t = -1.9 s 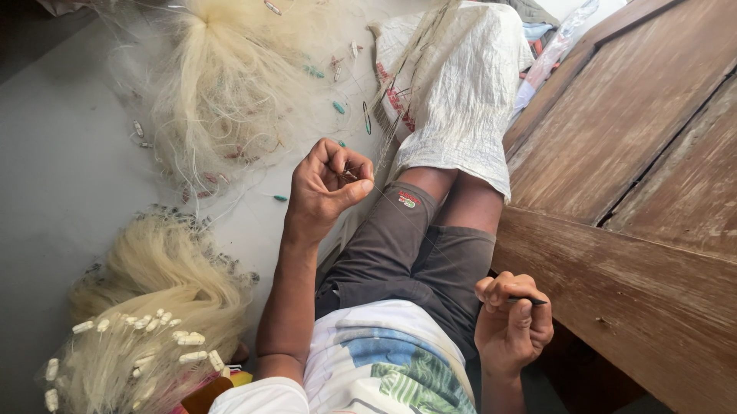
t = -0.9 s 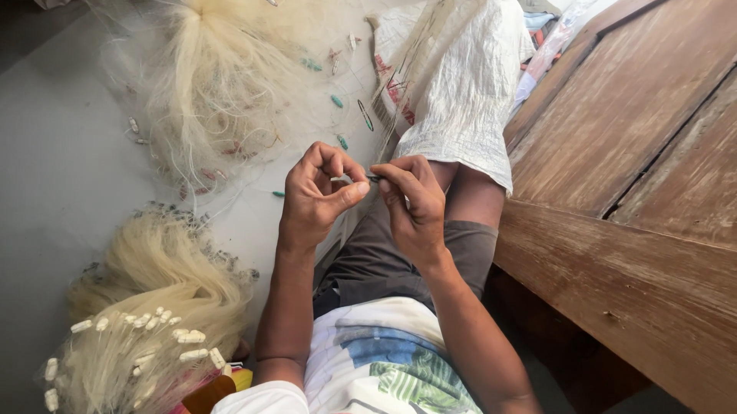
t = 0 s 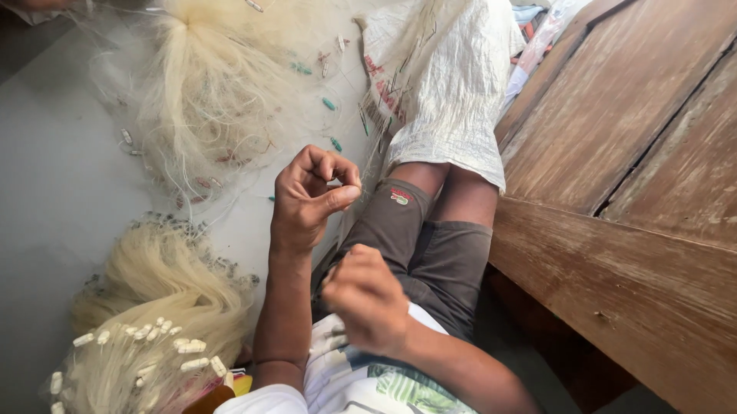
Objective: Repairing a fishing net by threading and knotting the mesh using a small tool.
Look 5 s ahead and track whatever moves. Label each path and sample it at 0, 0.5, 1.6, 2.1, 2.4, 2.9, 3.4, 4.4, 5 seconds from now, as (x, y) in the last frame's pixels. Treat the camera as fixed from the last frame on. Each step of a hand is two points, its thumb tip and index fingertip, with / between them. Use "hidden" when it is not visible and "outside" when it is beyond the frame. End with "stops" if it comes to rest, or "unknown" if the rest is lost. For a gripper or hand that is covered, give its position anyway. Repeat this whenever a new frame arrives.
small black netting needle: (371, 195) (379, 199) hidden (393, 266) (405, 309) hidden hidden hidden hidden
left hand: (354, 191)/(325, 178) (362, 193)/(331, 184) (355, 205)/(327, 188) (352, 205)/(323, 190) (353, 205)/(326, 190) (356, 205)/(329, 191) (340, 196)/(318, 192) (376, 206)/(352, 206) (340, 175)/(321, 179)
right hand: (336, 305)/(326, 293) (376, 210)/(408, 171) (429, 255)/(421, 245) (369, 256)/(366, 254) (381, 298)/(378, 297) (413, 335)/(400, 326) (452, 297)/(445, 296) (346, 309)/(331, 299) (452, 184)/(430, 149)

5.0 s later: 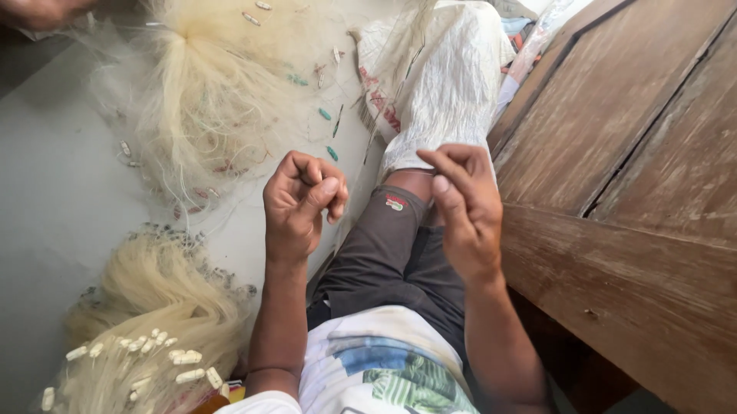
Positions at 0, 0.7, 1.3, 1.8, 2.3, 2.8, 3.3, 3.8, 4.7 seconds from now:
small black netting needle: hidden (371, 195) (365, 198) (402, 206) (376, 199) (377, 201) (386, 195) (379, 191) hidden
pale nylon fishing net with dark ring weights: (397, 69) (400, 75) (405, 77) (406, 79) (407, 81) (405, 82) (408, 85) (405, 83) (402, 81)
left hand: (333, 180)/(315, 184) (341, 185)/(323, 189) (350, 186)/(337, 190) (347, 180)/(331, 186) (343, 180)/(328, 186) (348, 181)/(332, 185) (366, 186)/(355, 190) (357, 181)/(352, 189) (350, 185)/(338, 184)
right hand: (440, 186)/(418, 152) (372, 199)/(375, 194) (358, 200)/(359, 184) (411, 221)/(409, 210) (376, 199)/(370, 189) (376, 201)/(372, 191) (375, 196)/(385, 172) (393, 193)/(401, 166) (469, 214)/(458, 198)

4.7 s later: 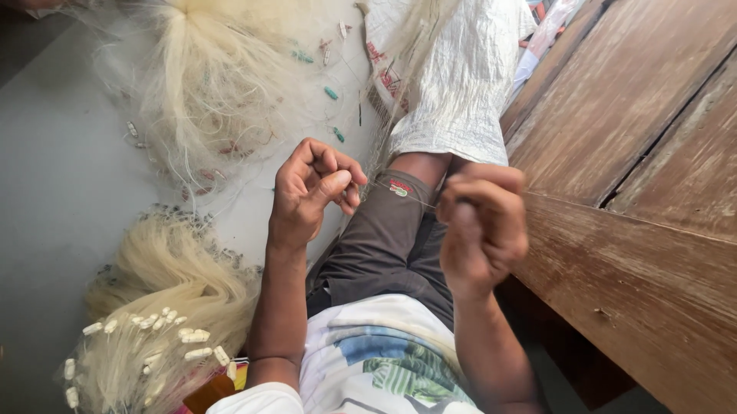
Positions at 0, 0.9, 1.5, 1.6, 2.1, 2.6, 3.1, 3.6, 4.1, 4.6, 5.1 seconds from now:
small black netting needle: hidden (425, 261) (415, 290) (416, 292) (430, 273) (445, 252) (367, 230) (389, 223) (399, 234) (393, 241) (398, 224)
pale nylon fishing net with dark ring weights: (403, 55) (402, 60) (399, 77) (399, 83) (400, 97) (372, 98) (406, 38) (433, 38) (441, 43) (456, 47) (432, 36)
left hand: (346, 171)/(334, 170) (344, 182)/(324, 178) (352, 193)/(328, 194) (350, 194)/(327, 195) (351, 232)/(331, 235) (319, 203)/(301, 214) (333, 212)/(310, 224) (366, 222)/(343, 226) (377, 233)/(358, 228) (397, 224)/(374, 215) (375, 191)/(351, 193)
right hand: (470, 208)/(460, 189) (404, 249)/(399, 249) (395, 283)/(392, 282) (397, 286)/(394, 282) (387, 332)/(379, 338) (450, 261)/(441, 232) (377, 245)/(365, 217) (395, 234)/(395, 212) (394, 235)/(394, 219) (388, 227)/(386, 214) (393, 185)/(383, 181)

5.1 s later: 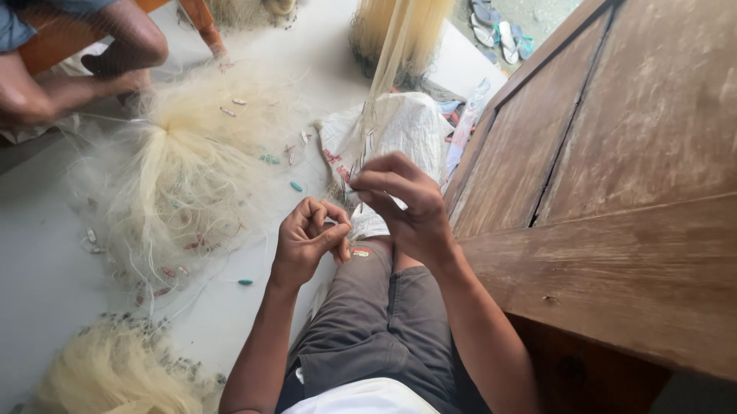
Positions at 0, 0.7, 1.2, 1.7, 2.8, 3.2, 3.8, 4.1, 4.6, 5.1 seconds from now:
small black netting needle: (366, 229) (369, 234) (373, 234) (391, 230) (416, 188) (419, 168) (422, 170) (430, 187) (416, 180) (330, 309)
pale nylon fishing net with dark ring weights: (374, 103) (379, 113) (377, 118) (373, 121) (360, 130) (366, 128) (362, 132) (361, 144) (349, 152) (373, 149)
left hand: (345, 223)/(324, 228) (351, 224)/(330, 230) (352, 226)/(331, 234) (344, 224)/(322, 230) (339, 230)/(315, 228) (343, 231)/(319, 230) (349, 240)/(325, 240) (346, 255)/(326, 255) (342, 255)/(325, 254) (342, 240)/(344, 245)
right hand: (359, 189)/(351, 185) (372, 234)/(367, 229) (377, 238)/(381, 218) (401, 235)/(390, 229) (399, 194)/(387, 186) (401, 171)/(394, 156) (400, 178)/(396, 160) (410, 198)/(406, 179) (396, 183)/(395, 168) (322, 300)/(316, 298)

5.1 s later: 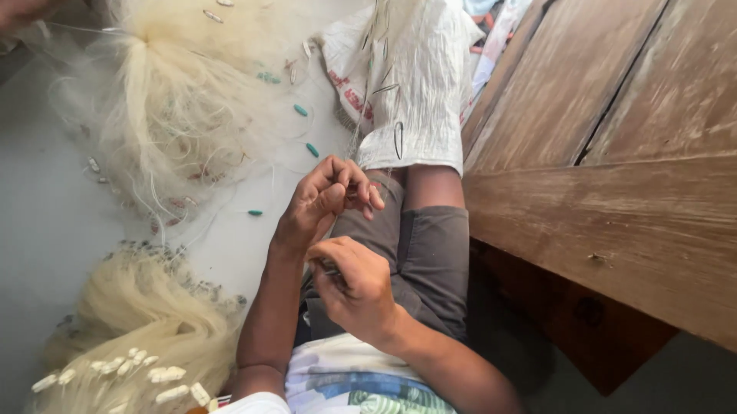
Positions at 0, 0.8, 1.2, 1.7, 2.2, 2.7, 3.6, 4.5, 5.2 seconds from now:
small black netting needle: (328, 269) (398, 182) (381, 186) (369, 180) (398, 177) (385, 188) hidden (374, 177) (411, 190)
pale nylon fishing net with dark ring weights: (380, 63) (376, 66) (368, 69) (379, 70) (367, 71) (383, 74) (368, 99) (354, 77) (375, 75)
left hand: (341, 188)/(345, 191) (359, 193)/(331, 194) (353, 191)/(327, 189) (354, 190)/(328, 189) (348, 190)/(323, 188) (361, 191)/(335, 189) (335, 212)/(322, 212) (315, 181)/(295, 188) (343, 181)/(314, 187)
right hand: (319, 258)/(311, 257) (407, 175)/(389, 168) (395, 179)/(379, 179) (361, 199)/(350, 192) (394, 177)/(379, 178) (399, 184)/(383, 178) (421, 211)/(420, 195) (356, 180)/(356, 176) (376, 194)/(382, 174)

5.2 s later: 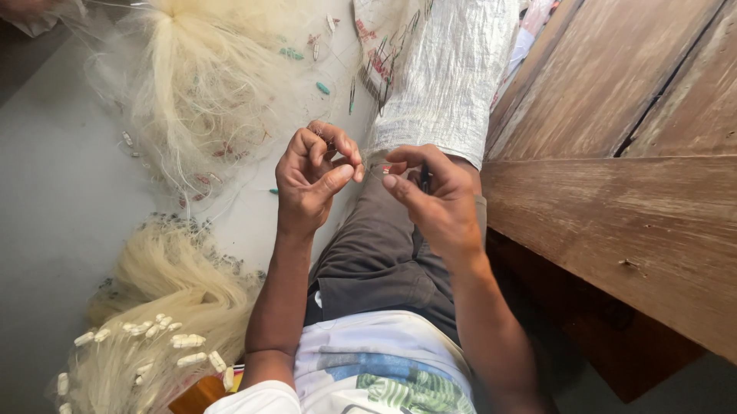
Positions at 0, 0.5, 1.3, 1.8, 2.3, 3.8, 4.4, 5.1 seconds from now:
small black netting needle: (424, 176) (402, 182) (404, 211) (417, 228) (417, 242) hidden hidden (379, 143)
pale nylon fishing net with dark ring weights: (389, 46) (378, 50) (379, 62) (377, 66) (380, 73) (374, 78) (365, 42) (357, 26)
left hand: (351, 163)/(320, 168) (345, 162)/(319, 171) (350, 155)/(317, 162) (356, 159)/(322, 165) (356, 159)/(325, 165) (361, 161)/(329, 167) (341, 156)/(314, 167) (325, 172)/(306, 195)
right hand: (386, 178)/(393, 157) (366, 169)/(369, 169) (376, 196)/(369, 198) (384, 213)/(377, 220) (388, 227)/(381, 233) (409, 254)/(400, 250) (411, 249)/(404, 251) (392, 142)/(364, 144)

